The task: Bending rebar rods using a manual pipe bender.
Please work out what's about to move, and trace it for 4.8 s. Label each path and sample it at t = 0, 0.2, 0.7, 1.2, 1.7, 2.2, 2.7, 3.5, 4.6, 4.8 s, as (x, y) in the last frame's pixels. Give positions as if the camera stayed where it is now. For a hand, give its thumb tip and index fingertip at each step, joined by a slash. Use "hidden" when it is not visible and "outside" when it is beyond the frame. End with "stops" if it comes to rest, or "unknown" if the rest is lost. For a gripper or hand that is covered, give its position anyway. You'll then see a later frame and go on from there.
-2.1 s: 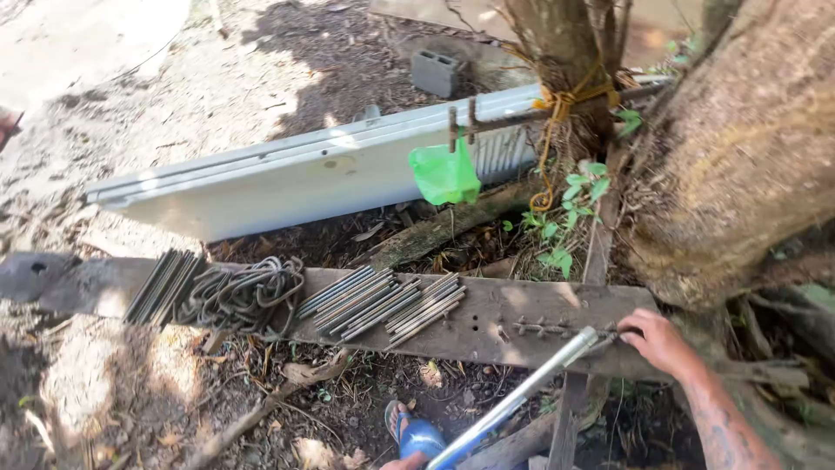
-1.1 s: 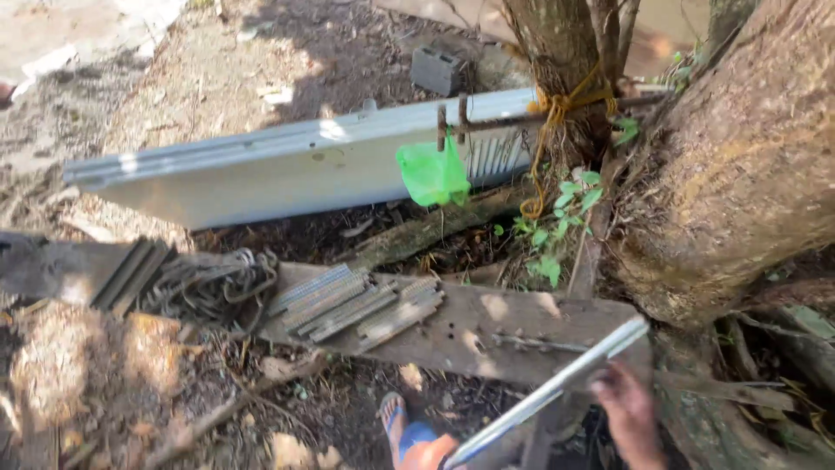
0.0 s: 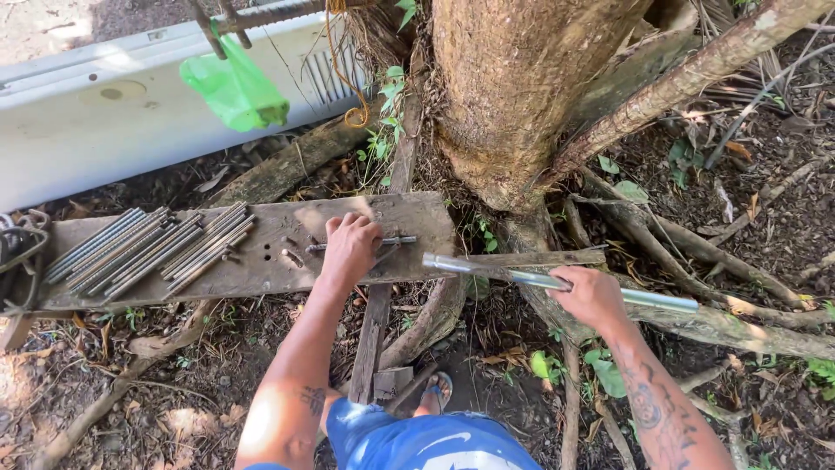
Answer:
shiny metal pipe: (558, 283) (558, 267) (557, 263) (553, 253) (566, 251) (553, 249) (557, 264) (543, 267) (563, 260) (560, 251)
short ribbed rebar rod: (363, 244) (361, 246) (371, 263) (394, 259) (388, 252) (382, 256) (386, 258) (386, 257) (388, 257) (393, 243)
left hand: (375, 241)/(377, 238) (375, 246)/(378, 238) (385, 271)/(385, 261) (403, 269)/(406, 256) (403, 261)/(403, 248) (401, 259)/(404, 248) (404, 264)/(402, 255) (339, 266)/(344, 253) (336, 264)/(341, 244) (377, 248)/(387, 238)
right hand: (550, 290)/(550, 280) (549, 276)/(548, 265) (549, 273)/(546, 252) (561, 267)/(563, 253) (559, 262)/(564, 243) (551, 260)/(553, 247) (551, 274)/(553, 269) (546, 279)/(542, 264) (563, 269)/(558, 250) (561, 268)/(557, 248)

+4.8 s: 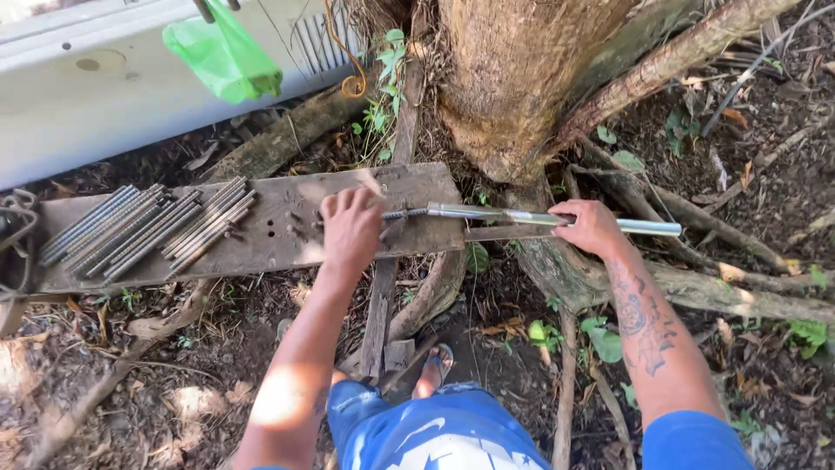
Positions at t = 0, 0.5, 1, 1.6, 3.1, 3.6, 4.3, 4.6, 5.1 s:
shiny metal pipe: (553, 219) (551, 219) (537, 220) (561, 217) (538, 220) (539, 229) (547, 224) (500, 272) (468, 301)
short ribbed rebar rod: (384, 217) (367, 220) (370, 220) (372, 217) (377, 214) (395, 223) (406, 183) (401, 184) (387, 194)
left hand: (367, 222)/(377, 212) (383, 219)/(384, 212) (387, 219)/(389, 211) (388, 218)/(392, 209) (388, 214)/(396, 204) (384, 219)/(373, 193) (391, 178)/(375, 182) (383, 184)/(371, 183) (366, 202)/(359, 196)
right hand: (555, 236)/(550, 216) (552, 232)/(547, 212) (538, 230)/(531, 216) (558, 228)/(552, 211) (545, 228)/(535, 213) (610, 237)/(619, 239) (619, 281)/(626, 285) (530, 351)/(545, 363) (478, 399)/(490, 411)

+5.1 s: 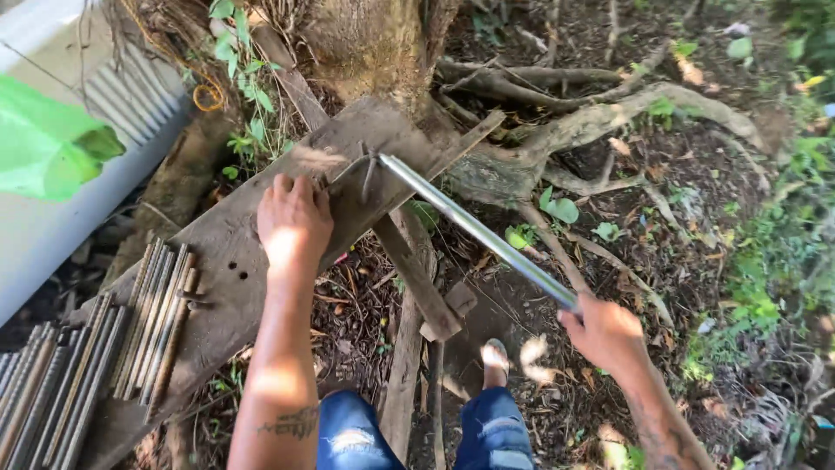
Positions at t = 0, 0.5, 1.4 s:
shiny metal pipe: (485, 239) (465, 242) (478, 225)
short ribbed rebar rod: (339, 178) (328, 193) (353, 164)
left hand: (326, 197)/(311, 197) (598, 303)/(572, 318) (578, 348)/(561, 344)
right hand: (565, 316)/(582, 318) (585, 350)/(599, 349) (578, 392)/(587, 395)

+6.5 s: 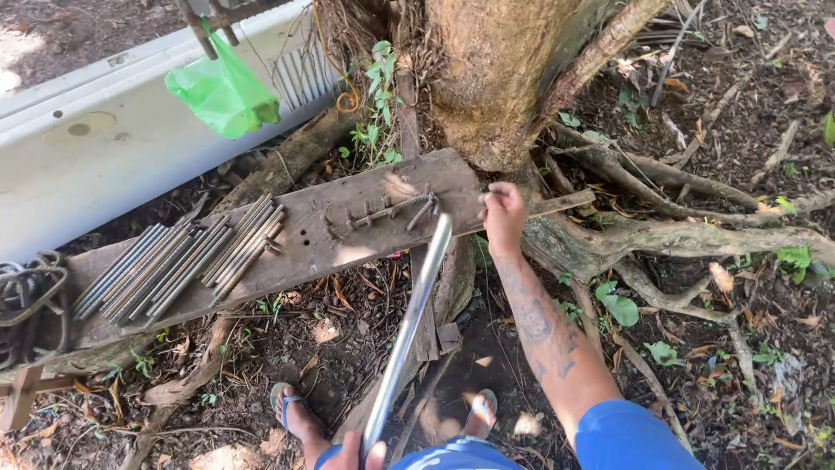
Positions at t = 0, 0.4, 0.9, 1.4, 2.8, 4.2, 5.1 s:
shiny metal pipe: hidden (410, 319) (390, 334) (351, 332) (366, 300) hidden (397, 330)
short ribbed rebar rod: (394, 209) (394, 209) (394, 209) (391, 201) (384, 209) (383, 230) (385, 229)
right hand: (486, 198)/(488, 189) (513, 234)/(515, 228) (414, 199)/(409, 196) (422, 186)/(420, 183) (422, 224)/(423, 196) (409, 197)/(407, 188) (421, 277)/(418, 290)

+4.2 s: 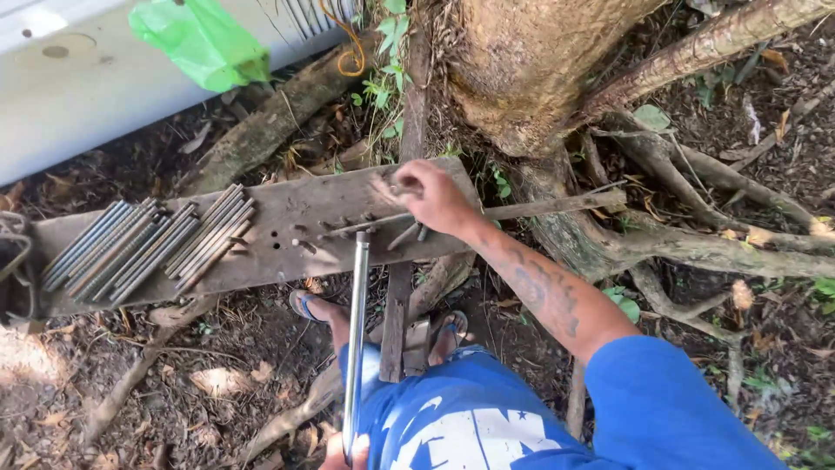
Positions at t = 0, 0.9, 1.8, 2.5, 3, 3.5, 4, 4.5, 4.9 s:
shiny metal pipe: hidden (378, 326) (355, 315) (354, 304) (368, 320) (372, 341) (372, 339) (386, 341) (388, 336)
short ribbed rebar rod: (372, 225) (378, 218) (378, 218) (378, 218) (401, 216) (415, 217) (483, 184) (367, 224) (390, 232)
right hand: (396, 205)/(394, 194) (404, 285)/(401, 296) (428, 231)/(432, 192) (362, 289)/(368, 287) (442, 226)/(439, 219) (458, 235)/(452, 226) (491, 182)/(483, 169) (352, 240)/(348, 245) (428, 248)/(415, 226)

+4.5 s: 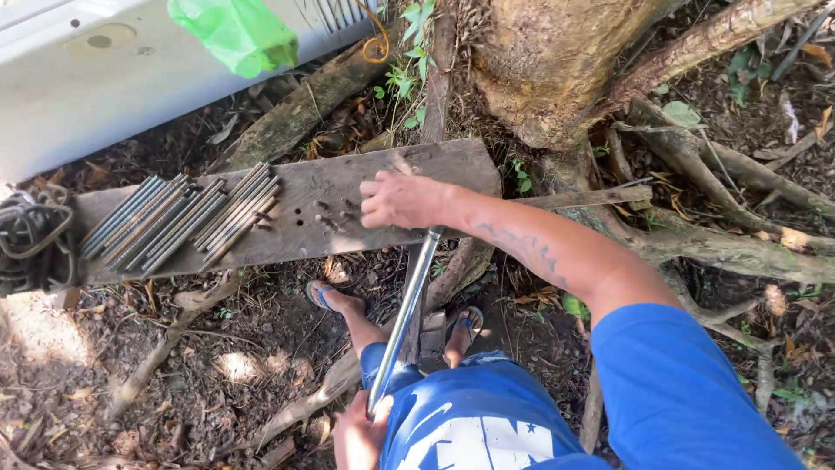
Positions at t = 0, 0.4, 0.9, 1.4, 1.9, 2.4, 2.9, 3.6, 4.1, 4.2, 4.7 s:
shiny metal pipe: (403, 322) (405, 318) (400, 315) (397, 307) (409, 309) (528, 221) (601, 240) (613, 207) (588, 204) (580, 207) (575, 205)
short ribbed rebar rod: (391, 204) (413, 212) (407, 194) (406, 194) (406, 187) (414, 186) (412, 191) stops
left hand: (389, 400)/(374, 396) (389, 396)/(376, 393) (389, 394)/(376, 388) (385, 388)/(372, 386) (383, 386)/(376, 382) (401, 256)/(393, 240) (380, 211)/(365, 207) stops
right hand: (379, 216)/(375, 220) (451, 227)/(439, 204) (445, 190)/(438, 180) (446, 191)/(441, 183) (461, 194)/(456, 175) (497, 239)/(489, 237) (573, 246)/(578, 224) (575, 219)/(571, 191) (555, 218)/(555, 191) (549, 220)/(547, 191) (547, 217)/(544, 189)

